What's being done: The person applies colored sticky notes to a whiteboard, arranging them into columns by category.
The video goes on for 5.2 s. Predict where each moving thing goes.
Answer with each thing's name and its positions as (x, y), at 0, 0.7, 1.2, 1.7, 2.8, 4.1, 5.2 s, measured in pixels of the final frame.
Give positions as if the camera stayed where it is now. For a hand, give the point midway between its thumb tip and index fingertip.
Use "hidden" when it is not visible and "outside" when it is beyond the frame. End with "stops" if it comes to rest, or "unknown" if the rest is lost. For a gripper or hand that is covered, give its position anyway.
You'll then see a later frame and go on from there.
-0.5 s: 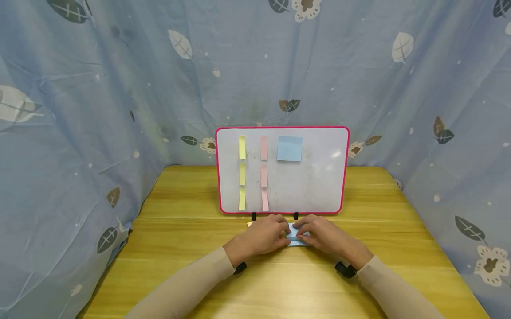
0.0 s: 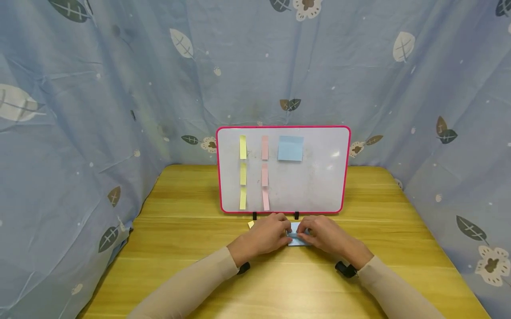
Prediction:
blue square sticky note: (296, 230) (296, 226) (300, 223) (300, 221) (325, 189) (304, 183) (300, 180)
left hand: (289, 238) (289, 232) (290, 236) (290, 239) (290, 240) (290, 223) (274, 158)
right hand: (296, 238) (299, 227) (302, 225) (304, 220) (330, 197) (308, 193) (303, 189)

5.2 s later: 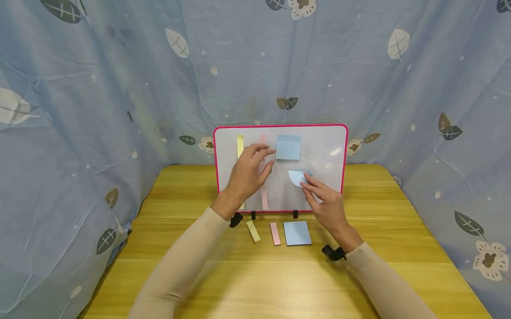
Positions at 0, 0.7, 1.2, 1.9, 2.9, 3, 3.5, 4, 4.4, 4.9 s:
blue square sticky note: (298, 178) (294, 176) (289, 174) stops
left hand: (272, 157) (270, 138) (271, 141) (273, 144) stops
right hand: (301, 187) (295, 185) (290, 182) (286, 180) (285, 180) (285, 180) (280, 182) (277, 182) (280, 183) (292, 182)

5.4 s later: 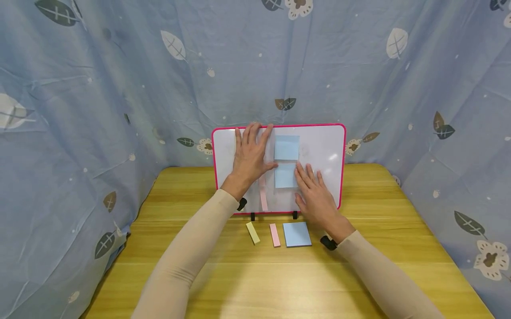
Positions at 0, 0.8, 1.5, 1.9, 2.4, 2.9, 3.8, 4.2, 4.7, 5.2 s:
left hand: (272, 145) (274, 160) (283, 198) (285, 217) (285, 233) (285, 238) (285, 238) unknown
right hand: (295, 182) (299, 192) (300, 205) (300, 212) (297, 224) (295, 233) (292, 239) (292, 239) (296, 236) (295, 235)

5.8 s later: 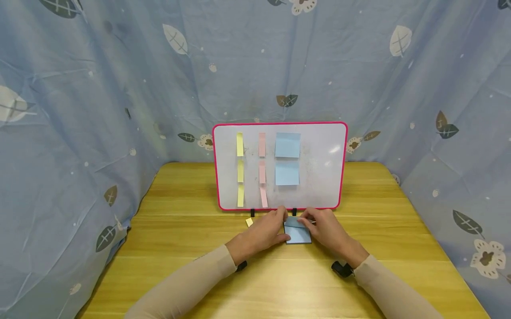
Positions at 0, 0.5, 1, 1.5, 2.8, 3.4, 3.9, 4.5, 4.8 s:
blue square sticky note: (295, 223) (295, 221) (301, 216) (310, 203) (290, 198) (286, 196) stops
left hand: (287, 229) (287, 229) (289, 229) (289, 236) (278, 209) (274, 204) (276, 205) (278, 208) (276, 209)
right hand: (297, 223) (296, 221) (303, 215) (313, 202) (293, 205) (288, 202) (287, 202) stops

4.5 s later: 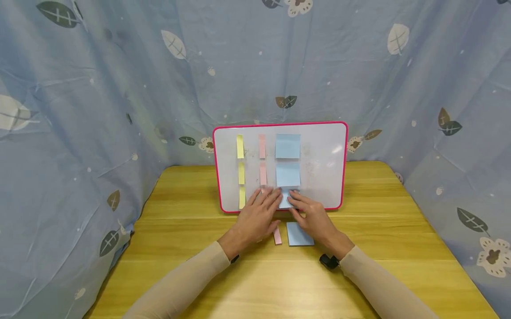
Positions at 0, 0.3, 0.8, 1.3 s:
right hand: (287, 204) (285, 206) (279, 212) (279, 213)

